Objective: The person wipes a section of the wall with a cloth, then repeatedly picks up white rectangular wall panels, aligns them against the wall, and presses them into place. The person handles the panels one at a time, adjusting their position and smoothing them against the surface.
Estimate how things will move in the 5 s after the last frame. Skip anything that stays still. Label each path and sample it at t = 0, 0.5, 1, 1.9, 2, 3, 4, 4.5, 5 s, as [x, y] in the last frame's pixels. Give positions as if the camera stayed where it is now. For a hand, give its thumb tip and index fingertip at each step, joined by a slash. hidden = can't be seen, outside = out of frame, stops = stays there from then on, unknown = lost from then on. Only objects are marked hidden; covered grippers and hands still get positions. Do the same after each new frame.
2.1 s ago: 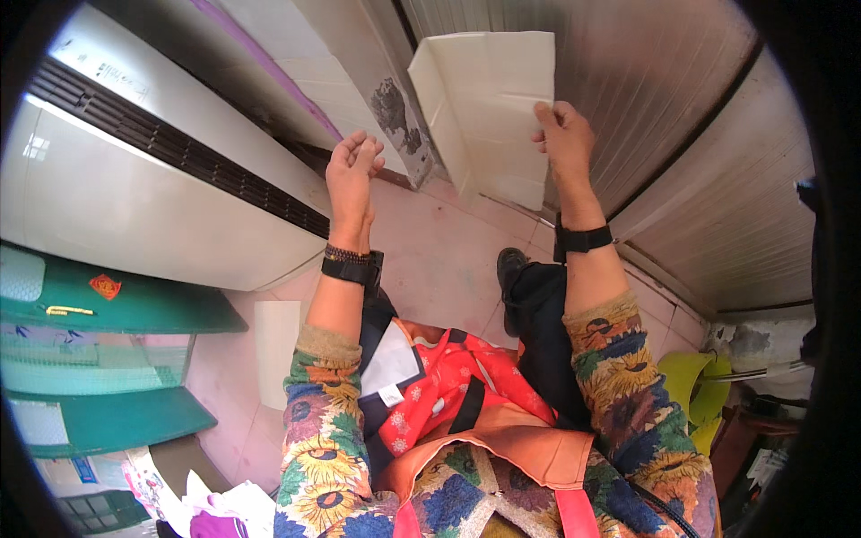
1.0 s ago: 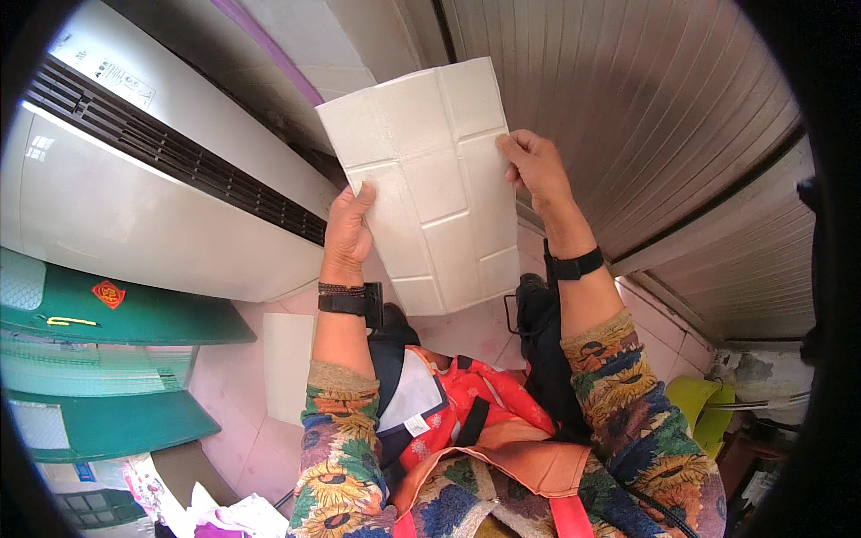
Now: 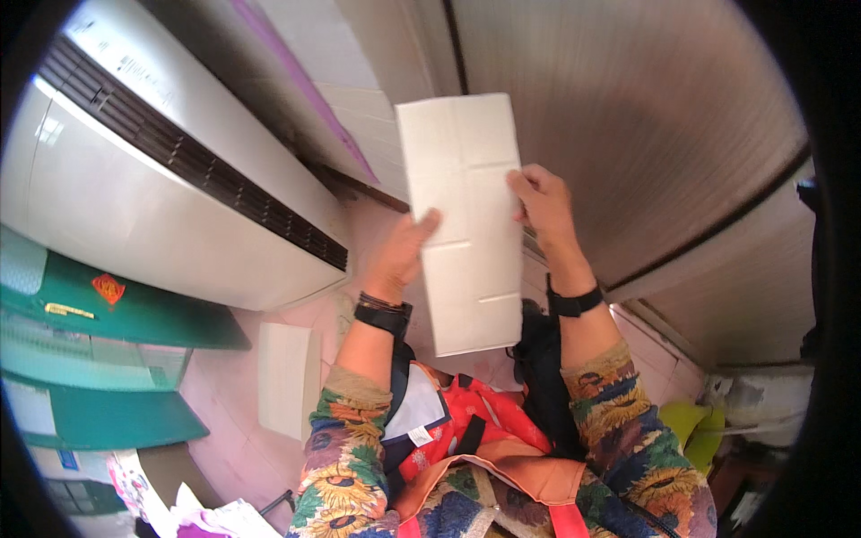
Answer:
white brick-pattern foam wall panel: [452, 215] [497, 223] [480, 198] [461, 196] [459, 194] [454, 191] [391, 194] [403, 198] [401, 192]
left hand: [438, 210]/[454, 209] [503, 232]/[494, 195] [470, 211]/[432, 194] [414, 197]/[409, 187] [410, 196]/[406, 188] [390, 195]/[391, 190] [337, 213]/[339, 210] [340, 210]/[337, 205] [342, 208]/[341, 201]
right hand: [511, 178]/[510, 189] [541, 172]/[540, 174] [529, 163]/[529, 162] [537, 154]/[532, 154] [538, 154]/[532, 154] [527, 169]/[524, 166] [450, 218]/[458, 213] [486, 192]/[486, 194] [565, 159]/[576, 156]

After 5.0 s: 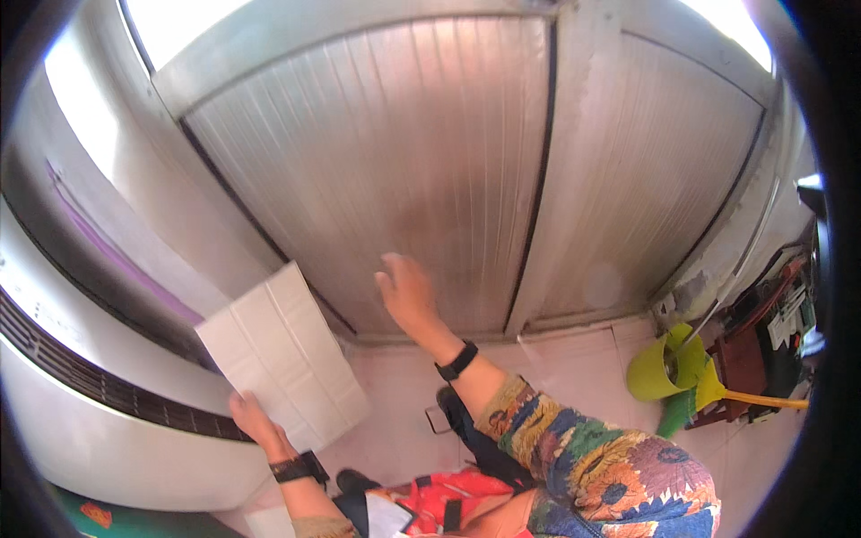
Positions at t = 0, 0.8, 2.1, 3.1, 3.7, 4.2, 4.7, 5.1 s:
white brick-pattern foam wall panel: [285, 360] [303, 359] [280, 337] [336, 349] [356, 352] [337, 364] [321, 403] [328, 404]
left hand: [247, 394]/[244, 388] [261, 376]/[258, 371] [253, 377]/[252, 364] [283, 370]/[290, 371] [301, 381]/[307, 384] [300, 395]/[294, 381] [296, 406]/[295, 391] [303, 394]/[315, 380]
right hand: [383, 271]/[391, 261] [404, 209]/[409, 203] [353, 320]/[350, 311] [357, 303]/[358, 299] [368, 288]/[391, 270] [364, 306]/[370, 301] [346, 344]/[330, 327] [339, 375]/[339, 369]

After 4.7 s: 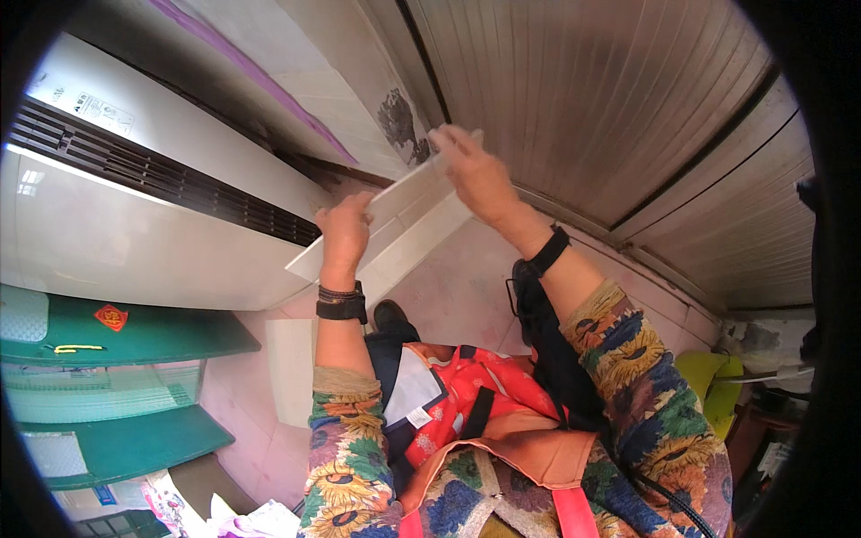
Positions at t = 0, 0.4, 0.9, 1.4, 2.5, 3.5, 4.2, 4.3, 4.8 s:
white brick-pattern foam wall panel: [397, 222] [404, 225] [400, 204] [395, 149] [398, 154] [377, 148] [383, 117] [378, 111] [365, 97]
left hand: [365, 217]/[371, 201] [380, 205]/[400, 194] [383, 191]/[383, 156] [344, 184]/[291, 175] [352, 189]/[360, 187] [376, 204]/[368, 203] [384, 180]/[381, 175] [379, 176]/[376, 171] [362, 156]/[359, 156]
right hand: [453, 165]/[443, 139] [430, 198]/[432, 191] [443, 178]/[453, 181] [472, 151]/[480, 166] [472, 156]/[473, 165] [437, 133]/[439, 132] [412, 111]/[429, 84] [400, 107]/[421, 80] [375, 92]/[404, 67]

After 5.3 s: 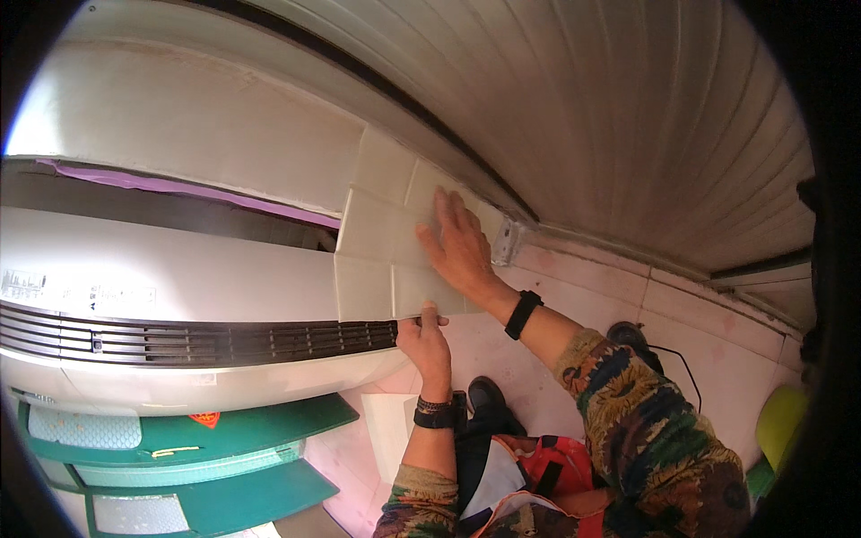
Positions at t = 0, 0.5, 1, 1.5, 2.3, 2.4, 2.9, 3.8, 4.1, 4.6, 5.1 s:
white brick-pattern foam wall panel: [410, 239] [408, 239] [404, 238] [404, 243] [389, 253] [388, 254] [384, 260] [393, 266] [400, 266] [405, 253] [407, 239]
left hand: [428, 303]/[429, 304] [426, 303]/[426, 305] [405, 304]/[374, 302] [424, 300]/[414, 293] [422, 262]/[422, 216] [423, 262]/[423, 215] [430, 259]/[428, 212] [430, 250]/[439, 203] [441, 251]/[443, 202] [446, 240]/[444, 198] [468, 231]/[458, 197]
right hand: [420, 230]/[443, 189] [421, 231]/[442, 188] [411, 233]/[437, 189] [408, 236]/[436, 189] [494, 238]/[497, 241] [491, 237]/[492, 242] [490, 241]/[492, 254] [499, 247]/[496, 249] [497, 245]/[501, 249] [489, 228]/[488, 228] [401, 235]/[411, 186]

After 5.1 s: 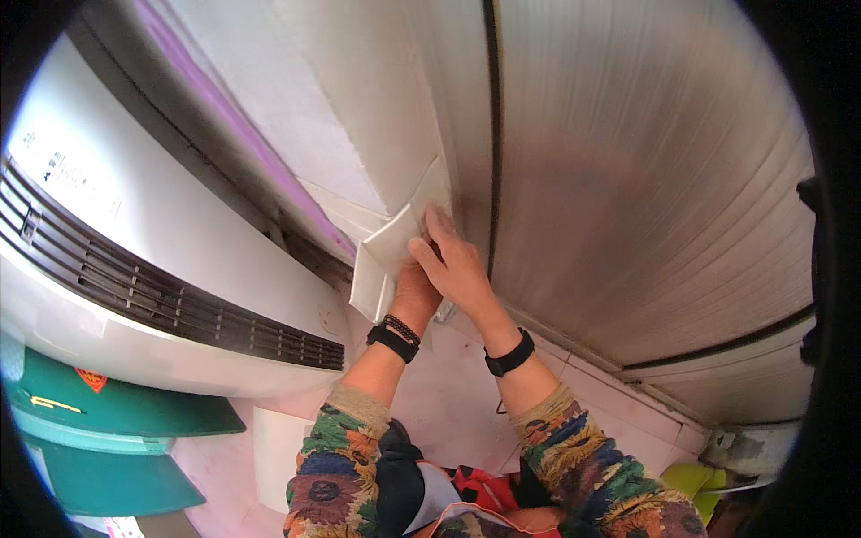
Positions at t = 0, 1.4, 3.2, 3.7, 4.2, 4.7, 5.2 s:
white brick-pattern foam wall panel: [400, 247] [417, 242] [426, 254] [463, 272] [473, 271] [491, 276] [455, 268]
left hand: [444, 261]/[448, 230] [451, 264]/[412, 242] [409, 270]/[369, 264] [494, 290]/[478, 279] [496, 275]/[424, 268] [519, 292]/[464, 283] [428, 293]/[414, 283]
right hand: [415, 241]/[432, 205] [426, 234]/[446, 203] [458, 235]/[477, 200] [477, 240]/[478, 199] [478, 235]/[484, 194] [496, 238]/[495, 199] [470, 228]/[484, 195]

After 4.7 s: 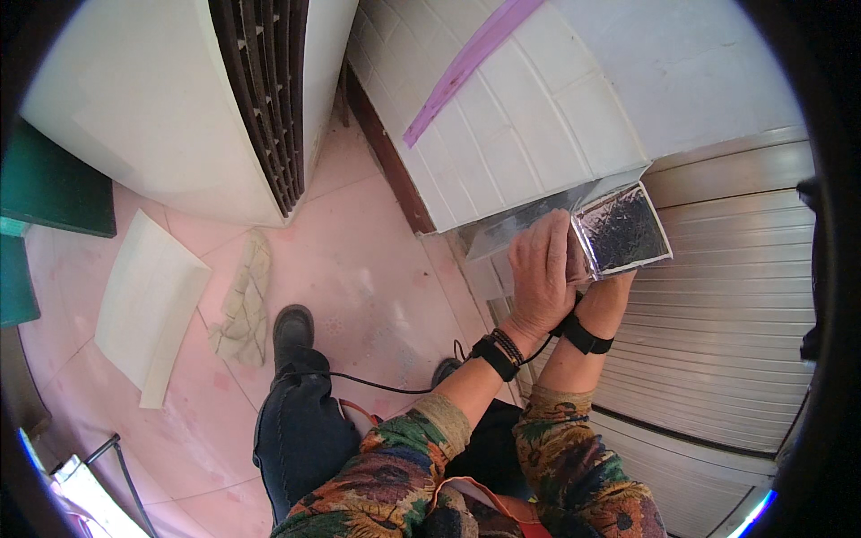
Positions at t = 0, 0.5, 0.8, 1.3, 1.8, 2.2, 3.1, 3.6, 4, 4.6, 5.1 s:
white brick-pattern foam wall panel: [568, 226] [546, 189] [531, 180] [546, 231] [553, 234] [558, 239] [569, 225] [555, 184] [545, 213] [420, 141] [384, 137]
left hand: [578, 260]/[560, 212] [496, 187]/[496, 166] [460, 228]/[416, 221] [446, 248]/[441, 240] [455, 269]/[449, 258] [474, 284]/[466, 271] [519, 259]/[482, 202] [497, 226]/[488, 190] [464, 228]/[458, 213] [334, 165]/[336, 146] [281, 162]/[305, 147]
right hand: [605, 203]/[615, 174] [602, 177]/[611, 162] [601, 177]/[613, 161] [621, 188]/[610, 165] [638, 197]/[614, 166] [636, 197]/[624, 163] [621, 201]/[613, 173] [593, 201]/[593, 172] [622, 215]/[634, 200] [559, 206]/[549, 173] [551, 209]/[546, 186]

